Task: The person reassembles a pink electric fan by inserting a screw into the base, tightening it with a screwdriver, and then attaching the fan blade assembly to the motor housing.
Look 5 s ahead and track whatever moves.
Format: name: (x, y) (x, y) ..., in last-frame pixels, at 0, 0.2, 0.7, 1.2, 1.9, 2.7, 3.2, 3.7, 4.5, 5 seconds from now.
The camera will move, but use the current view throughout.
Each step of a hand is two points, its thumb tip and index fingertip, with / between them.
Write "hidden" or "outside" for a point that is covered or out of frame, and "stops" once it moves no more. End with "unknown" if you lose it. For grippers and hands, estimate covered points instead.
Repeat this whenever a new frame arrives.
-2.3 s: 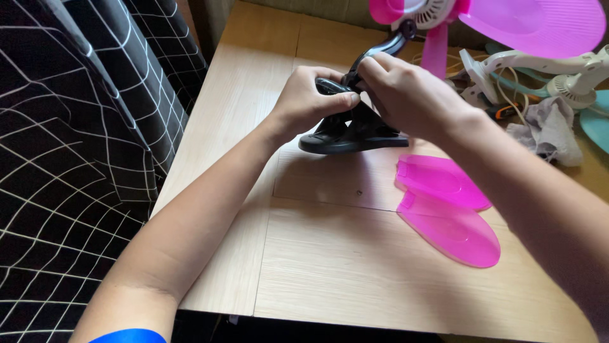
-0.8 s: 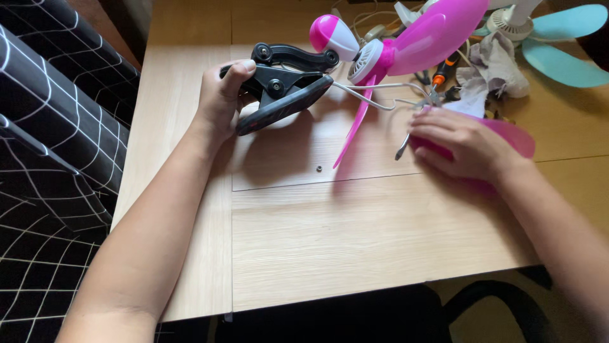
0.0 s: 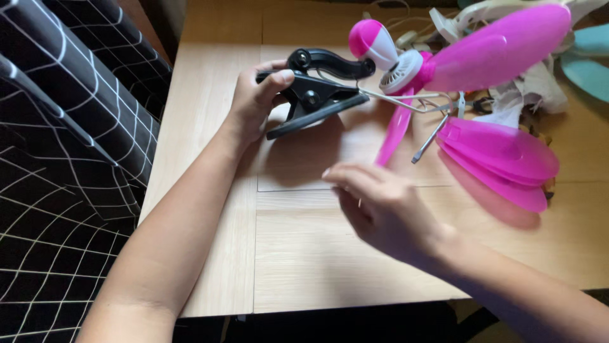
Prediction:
pink fan with black clamp base: (376, 69) (327, 85) (330, 99) (332, 97) (347, 100) (342, 98) (343, 83) (374, 88) (357, 88) (369, 89)
left hand: (288, 72)/(297, 65) (290, 78)/(299, 69) (293, 77)/(302, 69) (298, 76)/(305, 68) (307, 86)/(310, 67) (307, 89)/(311, 69) (311, 97)/(311, 69) (308, 108)/(312, 70) (319, 93)/(309, 78) (316, 90)/(308, 65)
right hand: (338, 189)/(330, 177) (347, 71)/(337, 70) (308, 67)/(305, 58) (308, 61)/(320, 55) (314, 64)/(309, 52) (314, 66)/(309, 55) (332, 63)/(334, 48) (344, 188)/(339, 184) (350, 72)/(348, 66) (334, 54)/(331, 52)

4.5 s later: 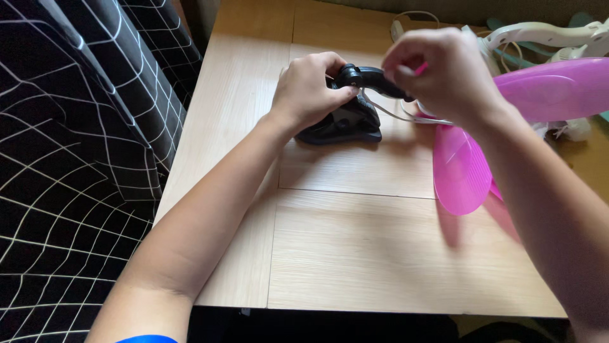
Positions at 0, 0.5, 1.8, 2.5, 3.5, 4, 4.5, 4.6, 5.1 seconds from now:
pink fan with black clamp base: (392, 89) (404, 90) (402, 88) (371, 108) (386, 117) (386, 122) (388, 115) (385, 122) (386, 117)
small metal nut: hidden hidden hidden (364, 95) (357, 134) (356, 137) stops
left hand: (354, 90)/(345, 75) (351, 86)/(347, 62) (351, 84)/(337, 60) (346, 125)/(358, 99) (342, 152)/(348, 140) stops
right hand: (389, 72)/(388, 65) (372, 54)/(370, 51) (348, 59)/(345, 56) (369, 89)/(370, 84) (375, 135)/(371, 123) (390, 154)/(370, 143) (394, 153)/(376, 124) (390, 159)/(358, 136) (389, 155)/(371, 131)

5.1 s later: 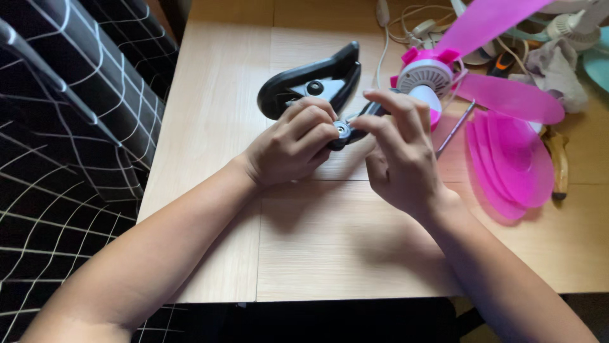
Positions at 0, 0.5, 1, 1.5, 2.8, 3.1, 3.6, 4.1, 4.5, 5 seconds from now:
pink fan with black clamp base: (375, 105) (379, 90) (367, 73) (341, 23) (353, 67) (364, 90) stops
stack of loose pink fan blades: (510, 162) (510, 162) (514, 170) (547, 171) (481, 150) stops
black-handled scissors: hidden (492, 96) (492, 96) (492, 96) (590, 55) (545, 53) (352, 103) (343, 109) (339, 110) (333, 110)
left hand: (330, 144)/(334, 135) (326, 128)/(327, 100) (301, 83)/(290, 71) (264, 62)/(271, 61) (280, 71)/(280, 74) (297, 82)/(293, 80) (296, 76)/(300, 84) (289, 66)/(294, 79) (287, 65)/(292, 79) (290, 64)/(292, 71)
right hand: (380, 145)/(359, 122) (573, 94)/(572, 79) (475, 166)/(531, 122) (514, 157)/(537, 132) (557, 80)/(562, 70) (521, 64)/(527, 73) (370, 133)/(358, 118) (364, 132)/(353, 110) (360, 130)/(349, 112) (349, 132)/(341, 120)

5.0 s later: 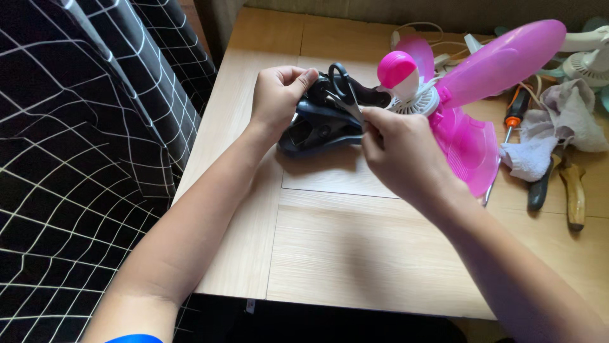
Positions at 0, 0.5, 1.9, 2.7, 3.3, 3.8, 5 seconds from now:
black-handled scissors: (350, 105) (352, 135) (355, 127) (347, 145) (353, 131) (351, 130) (361, 144)
left hand: (316, 72)/(317, 79) (317, 76)/(315, 79) (318, 97)/(321, 84) stops
right hand: (364, 126)/(357, 116) (353, 133)/(341, 127) (360, 151)/(353, 120) (351, 141)/(334, 129) (355, 151)/(344, 122) (355, 150)/(347, 121) (357, 148)/(345, 140)

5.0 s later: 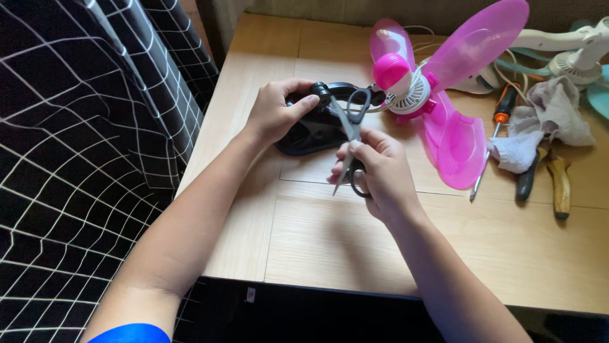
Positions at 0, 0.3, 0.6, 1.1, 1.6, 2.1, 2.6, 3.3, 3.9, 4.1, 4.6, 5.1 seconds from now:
black-handled scissors: (352, 138) (349, 138) (346, 136) (346, 135) (333, 148) (338, 150) (341, 132) (338, 127) (345, 134) (337, 137) (343, 131) (340, 129)
left hand: (315, 99)/(316, 86) (315, 99)/(317, 84) (315, 99)/(317, 84) (314, 101)/(316, 86) (323, 126)/(339, 87) (325, 135)/(343, 130) (320, 124)/(336, 123) (310, 98)/(310, 74) (309, 99)/(310, 82) (318, 112)/(316, 86) (323, 112)/(325, 103) (319, 112)/(315, 69)
right hand: (350, 144)/(339, 138) (349, 143)/(337, 132) (347, 144)/(336, 130) (345, 145)/(333, 134) (341, 139)/(325, 135) (343, 136)/(333, 139) (351, 144)/(350, 131) (339, 142)/(349, 155) (357, 136)/(341, 151) (358, 143)/(336, 148) (364, 139)/(346, 147) (345, 148)/(354, 148)

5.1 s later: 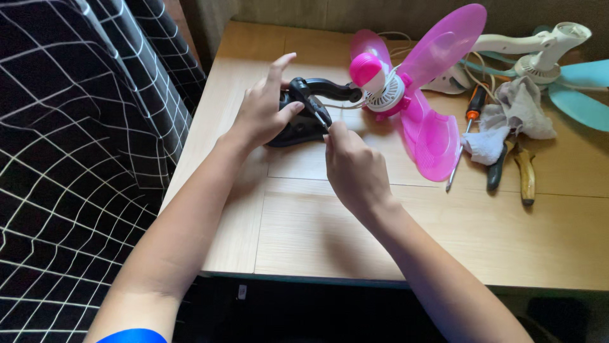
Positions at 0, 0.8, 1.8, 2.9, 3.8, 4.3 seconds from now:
black-handled scissors: (322, 119) (334, 130) (328, 122) (333, 130) (327, 112) (328, 112)
left hand: (301, 105)/(296, 64) (294, 92)/(296, 71) stops
right hand: (327, 137)/(335, 137) (331, 145)/(331, 144) (331, 130)/(335, 129) (334, 140)/(335, 140) (335, 124)/(337, 128) (336, 127)/(338, 129)

